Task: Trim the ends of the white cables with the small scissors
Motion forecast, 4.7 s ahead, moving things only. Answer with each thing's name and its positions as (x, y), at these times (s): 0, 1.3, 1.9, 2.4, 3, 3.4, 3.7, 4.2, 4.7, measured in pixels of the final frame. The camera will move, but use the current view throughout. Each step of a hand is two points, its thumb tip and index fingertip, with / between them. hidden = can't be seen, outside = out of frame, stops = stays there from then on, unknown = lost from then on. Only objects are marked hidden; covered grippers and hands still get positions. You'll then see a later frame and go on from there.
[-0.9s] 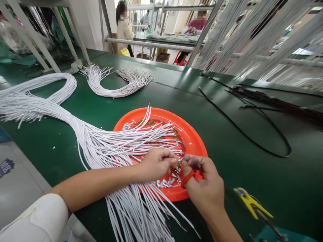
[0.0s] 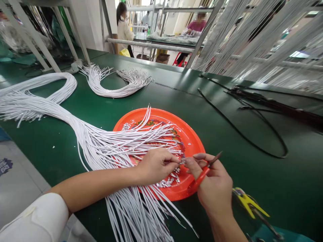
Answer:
small red-handled scissors: (204, 172) (200, 171) (194, 172) (192, 175) (196, 176) (194, 176) (198, 175) (215, 179) (203, 167)
white cable: (180, 162) (177, 156) (177, 159) (177, 157) (177, 155) (177, 157) (176, 160) (176, 159) (177, 156)
left hand: (177, 163)/(180, 166) (175, 157)/(177, 161) (174, 159)/(175, 162) (175, 157)/(178, 162) (175, 158)/(178, 160) (173, 158)/(178, 159) (173, 160)/(178, 163) (175, 161)/(174, 163) (175, 157)/(177, 156)
right hand: (186, 159)/(192, 158) (182, 159)/(191, 157) (181, 160)/(189, 162) (180, 162)/(188, 164) (181, 163)/(186, 158) (181, 160)/(187, 157) (187, 167)/(182, 162) (190, 161)/(202, 162) (191, 155)/(196, 155)

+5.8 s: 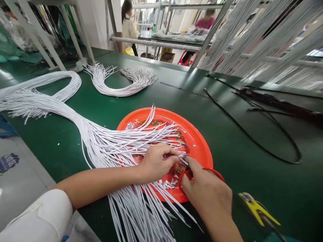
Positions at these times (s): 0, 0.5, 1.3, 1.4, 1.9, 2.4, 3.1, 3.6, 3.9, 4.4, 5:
small red-handled scissors: (192, 171) (190, 169) (204, 174) (206, 174) (204, 174) (207, 173) (202, 173) (199, 172) (207, 172) (221, 172) (212, 169)
white cable: (179, 157) (180, 157) (182, 156) (183, 157) (181, 159) (183, 158) (181, 158) (181, 159) (180, 155) (177, 198) (174, 217)
left hand: (177, 157)/(181, 158) (178, 157)/(181, 158) (180, 157)/(181, 158) (181, 159)/(182, 162) (182, 161)/(180, 156) (182, 159)/(180, 157) (181, 159)/(181, 158) (177, 158)/(181, 156) (177, 155)/(179, 153) (173, 194)/(178, 200) (172, 214)/(171, 211)
right hand: (188, 169)/(187, 158) (188, 170)/(184, 158) (188, 160)/(193, 153) (189, 160)/(196, 153) (185, 160)/(193, 156) (191, 160)/(196, 157) (186, 160)/(193, 156) (183, 160)/(192, 156) (190, 158)/(197, 153) (206, 156)/(212, 155) (199, 155)/(204, 153)

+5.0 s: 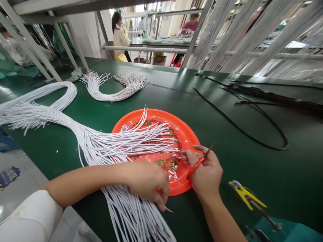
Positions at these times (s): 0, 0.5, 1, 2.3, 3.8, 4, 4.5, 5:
small red-handled scissors: (200, 161) (196, 160) (192, 165) (180, 173) (181, 166) (189, 166) (183, 167) (183, 169)
white cable: hidden (161, 141) (169, 156) (167, 158) (168, 157) (169, 157) (168, 158) (167, 160)
left hand: (164, 206)/(163, 204) (161, 143)/(160, 145) (167, 158)/(166, 160) (167, 155)/(166, 156) (167, 158)/(168, 163) (168, 158)/(168, 163) (168, 159)/(167, 163) (168, 162)/(167, 166)
right hand: (187, 150)/(193, 148) (184, 149)/(190, 148) (175, 155)/(185, 151) (170, 161)/(174, 161) (170, 159)/(174, 156) (175, 155)/(181, 153) (173, 156)/(177, 155) (171, 158)/(176, 157)

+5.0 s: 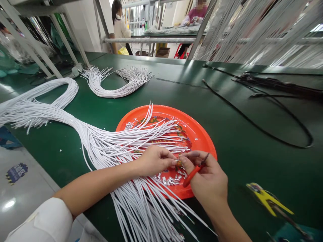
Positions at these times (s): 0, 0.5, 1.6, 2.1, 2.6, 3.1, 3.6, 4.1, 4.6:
small red-handled scissors: (196, 170) (194, 169) (182, 170) (182, 171) (183, 171) (183, 171) (203, 168) (196, 170) (201, 169)
left hand: (178, 162)/(177, 166) (179, 160)/(177, 162) (177, 157)/(176, 157) (180, 161)/(178, 161) (178, 160)/(177, 160) (180, 161)/(178, 161) (178, 157)/(177, 157) (177, 158)/(178, 160) (179, 158)/(178, 159)
right hand: (181, 158)/(187, 157) (181, 158)/(186, 157) (176, 165)/(176, 165) (174, 166)/(176, 165) (173, 166)/(174, 165) (174, 166)/(174, 166) (184, 156)/(192, 152) (183, 158)/(188, 159) (182, 157)/(192, 155)

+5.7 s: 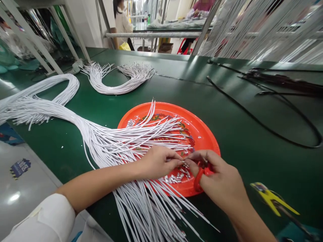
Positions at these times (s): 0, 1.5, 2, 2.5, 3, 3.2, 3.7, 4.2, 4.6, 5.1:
small red-handled scissors: (201, 172) (202, 166) (195, 172) (202, 164) (221, 162) (218, 160) (216, 159) (217, 159) (216, 161) (220, 168)
white cable: (183, 161) (181, 152) (179, 154) (176, 148) (182, 163) (182, 169) (178, 202) hidden hidden hidden
white cable: hidden hidden hidden hidden hidden hidden hidden (180, 144) (190, 143) (191, 156)
left hand: (181, 162)/(184, 166) (180, 153)/(180, 156) (177, 154)/(179, 155) (176, 149)/(177, 148) (179, 162)/(182, 164) (178, 168)/(182, 172) (174, 203)/(176, 210) (179, 151)/(175, 149) (188, 144)/(192, 145) (188, 158)/(192, 150)
right hand: (188, 162)/(191, 160) (184, 154)/(195, 152) (184, 157)/(194, 161) (189, 152)/(197, 153) (205, 147)/(214, 148) (202, 146)/(212, 146) (202, 145)/(210, 145) (205, 145)/(210, 145) (201, 148)/(208, 147) (199, 152)/(209, 150)

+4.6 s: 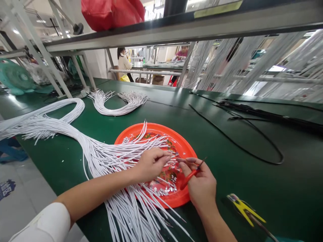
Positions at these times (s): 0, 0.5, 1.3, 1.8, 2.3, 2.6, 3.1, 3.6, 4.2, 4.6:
small red-handled scissors: (193, 173) (195, 177) (177, 181) (177, 181) (177, 183) (176, 184) (193, 179) (187, 178) (192, 188) (201, 180)
white cable: (172, 157) (175, 168) (170, 163) (171, 166) (171, 167) (171, 167) (171, 165) (171, 172) (176, 185) (177, 174)
left hand: (170, 157)/(174, 158) (172, 169)/(175, 164) (171, 165)/(173, 169) (169, 166)/(172, 172) (169, 166)/(172, 174) (169, 167)/(171, 173) (170, 165)/(172, 169) (170, 173)/(172, 176) (174, 183)/(177, 187) (172, 172)/(176, 175)
right hand: (181, 161)/(188, 161) (179, 164)/(188, 163) (168, 172)/(169, 174) (167, 173)/(169, 175) (169, 176)/(168, 176) (168, 174)/(167, 175) (178, 168)/(182, 165) (185, 182)/(174, 172) (176, 183)/(185, 184) (182, 169)/(187, 168)

